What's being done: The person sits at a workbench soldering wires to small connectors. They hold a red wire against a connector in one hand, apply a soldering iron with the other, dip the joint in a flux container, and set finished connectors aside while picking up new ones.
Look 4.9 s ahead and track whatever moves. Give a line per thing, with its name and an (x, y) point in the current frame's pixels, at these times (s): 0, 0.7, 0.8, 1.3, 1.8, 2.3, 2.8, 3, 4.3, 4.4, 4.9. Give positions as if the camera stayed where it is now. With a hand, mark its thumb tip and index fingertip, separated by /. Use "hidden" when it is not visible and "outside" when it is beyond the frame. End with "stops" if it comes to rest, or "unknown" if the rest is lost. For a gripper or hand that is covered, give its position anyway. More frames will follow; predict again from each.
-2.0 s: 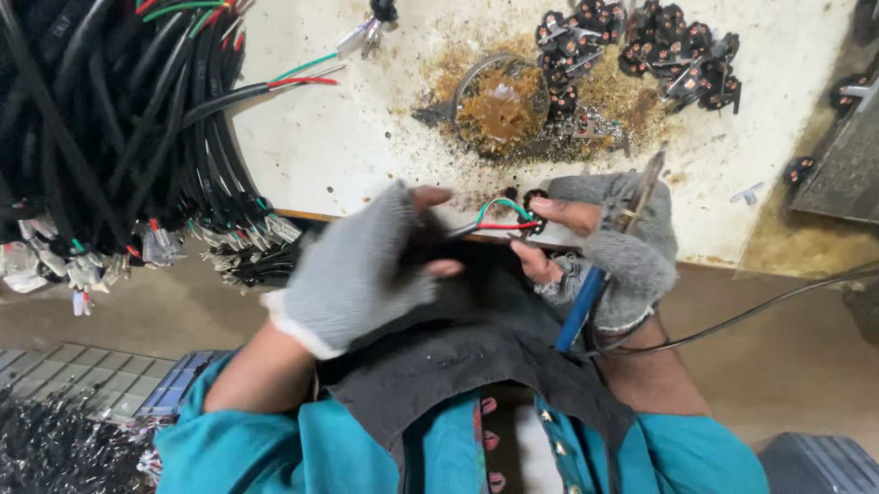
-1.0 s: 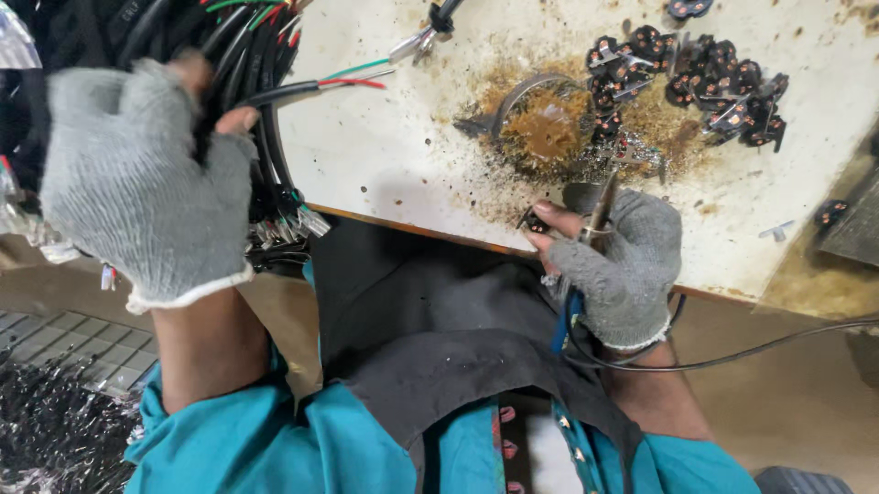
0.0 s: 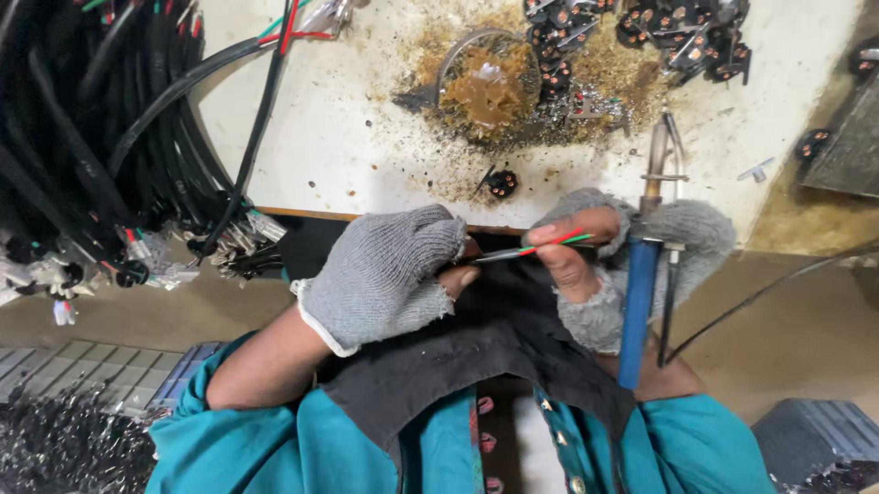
blue-handled soldering iron: (646, 250) (620, 247) (620, 251) (613, 264) (611, 247) (611, 248) (603, 226) (583, 228) (565, 285) (557, 282) (545, 283)
black cable with red and green wires: (478, 258) (470, 257) (470, 262) (448, 253) (446, 246) (451, 240) (384, 147) (397, 143) (472, 215) stops
left hand: (450, 289)/(446, 261) (481, 268)/(481, 251) (486, 275)/(481, 254) (484, 266)/(498, 248) (478, 256)/(467, 244) (472, 256)/(472, 234) (437, 129)/(417, 137) (451, 137)/(429, 133) (481, 233)/(478, 197) (479, 233)/(476, 198) (479, 228)/(478, 191)
right hand: (551, 247)/(556, 240) (529, 256)/(531, 246) (529, 258)/(532, 247) (518, 258)/(525, 251) (516, 255)/(529, 236) (537, 249)/(529, 232) (530, 193)/(553, 190) (515, 208)/(537, 212) (533, 280)/(538, 261) (529, 274)/(539, 264) (521, 267)/(539, 294)

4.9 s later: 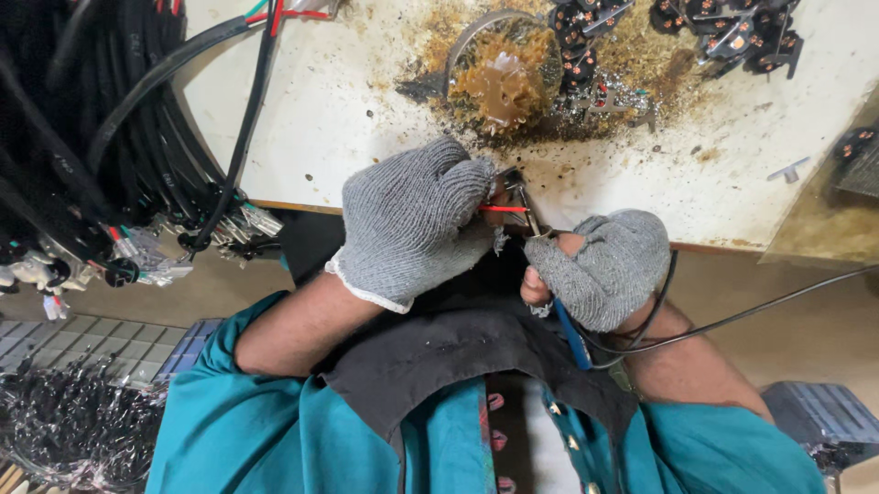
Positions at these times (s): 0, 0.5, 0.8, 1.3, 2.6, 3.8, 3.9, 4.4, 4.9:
blue-handled soldering iron: (552, 277) (571, 279) (557, 281) (568, 279) (617, 212) (627, 236) (626, 238) (701, 222) (686, 226)
black cable with red and green wires: (478, 209) (479, 205) (480, 209) (482, 205) (484, 207) (489, 242) (488, 243) (376, 159) (366, 99)
small round black connector: (512, 180) (512, 180) (512, 180) (512, 180) (510, 178) (505, 179) (506, 178) (394, 63) (409, 20)
left hand: (486, 223)/(486, 185) (489, 221)/(484, 184) (487, 222)/(485, 186) (488, 216)/(486, 182) (491, 218)/(486, 189) (484, 262)/(495, 238) (480, 264)/(495, 241) (416, 138)/(394, 150) (432, 98)/(395, 103)
right hand: (527, 260)/(545, 288) (543, 264)/(554, 262) (527, 264)/(544, 291) (536, 255)/(553, 267) (527, 198)/(553, 183) (520, 242)/(519, 220) (538, 235)/(550, 224) (600, 189)/(628, 196) (581, 205)/(606, 205)

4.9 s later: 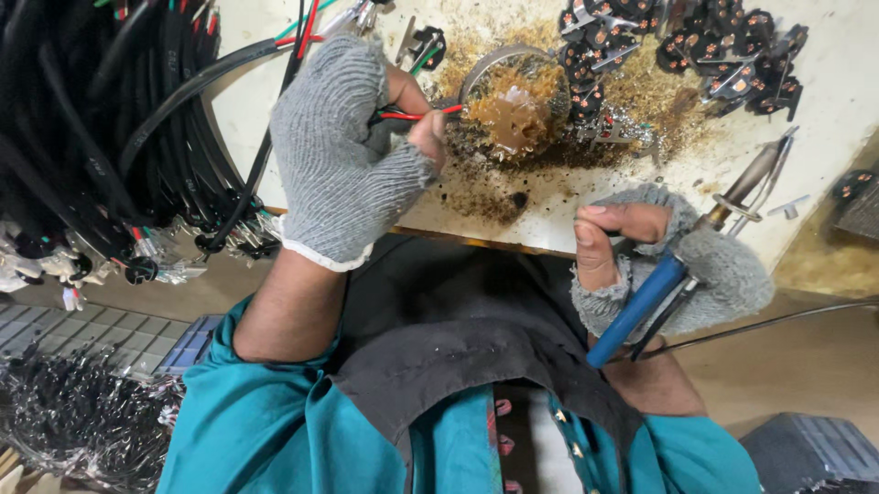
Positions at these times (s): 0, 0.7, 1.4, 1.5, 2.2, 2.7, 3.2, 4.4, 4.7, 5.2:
blue-handled soldering iron: (687, 254) (670, 248) (618, 269) (579, 265) (571, 237) (583, 286) (561, 294) (553, 297) stops
black cable with red and green wires: (382, 117) (386, 99) (470, 259) (470, 271) (483, 211) (490, 203) stops
small round black connector: (427, 47) (428, 30) (527, 232) (517, 228) (502, 198) stops
left hand: (445, 118)/(409, 122) (441, 100)/(408, 105) (498, 295)/(483, 277) (473, 304)/(459, 283) (477, 217)/(472, 196) (482, 221)/(477, 201) (484, 222)/(485, 198) (486, 233)/(488, 199) stops
right hand: (584, 227)/(609, 228) (579, 204)/(593, 218) (511, 237)/(534, 215) (522, 236)/(529, 223) (520, 220)/(524, 206) (525, 299)/(549, 231) (534, 292)/(540, 277) (525, 280)/(537, 288) (520, 274)/(536, 307) (523, 272)/(534, 304)

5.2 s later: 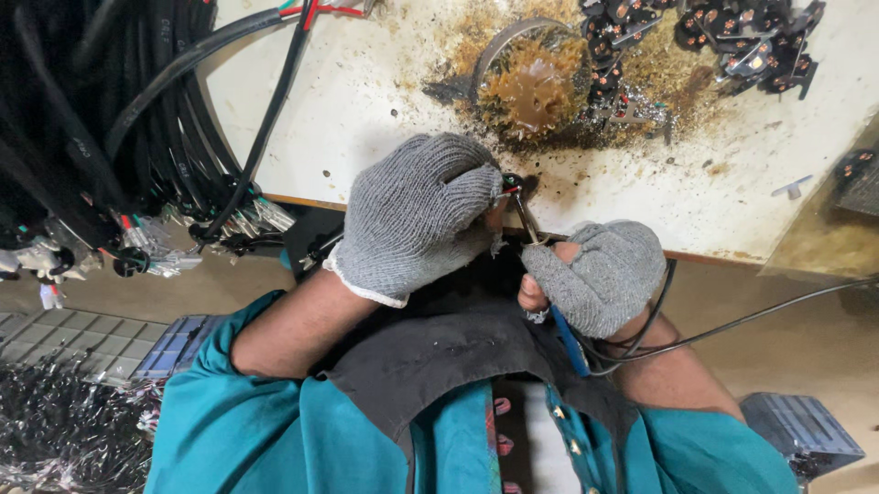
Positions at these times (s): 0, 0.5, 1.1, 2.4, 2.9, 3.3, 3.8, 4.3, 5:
blue-handled soldering iron: (552, 281) (857, 188) (634, 196) (602, 234) (629, 241) (638, 243) (587, 234) (641, 258) (631, 254)
black cable with red and green wires: (497, 195) (494, 189) (494, 190) (506, 204) (375, 230) hidden hidden hidden hidden
black cable with red and green wires: (273, 113) (273, 113) (273, 113) (273, 113) (273, 113) (275, 104) (278, 93) (452, 249) (505, 238)
small round black connector: (511, 184) (510, 182) (509, 183) (531, 192) (388, 142) hidden hidden hidden hidden
small round black connector: hidden hidden (571, 161) (563, 175) (563, 175) (563, 175) (531, 185) (536, 178) (536, 178)
left hand: (493, 215)/(497, 179) (486, 208)/(487, 180) (487, 211)/(482, 185) (494, 230)/(497, 199) (393, 251)/(370, 227) (447, 140)/(466, 80) (311, 113)/(260, 87) (418, 272)/(429, 250) (498, 261)/(503, 233)
right hand: (523, 260)/(534, 292) (810, 140)/(845, 116) (576, 185)/(586, 180) (537, 215)/(538, 182) (538, 226)/(560, 196) (559, 207)/(569, 191) (554, 212)/(567, 191) (540, 240)/(559, 207) (542, 246)/(569, 221)

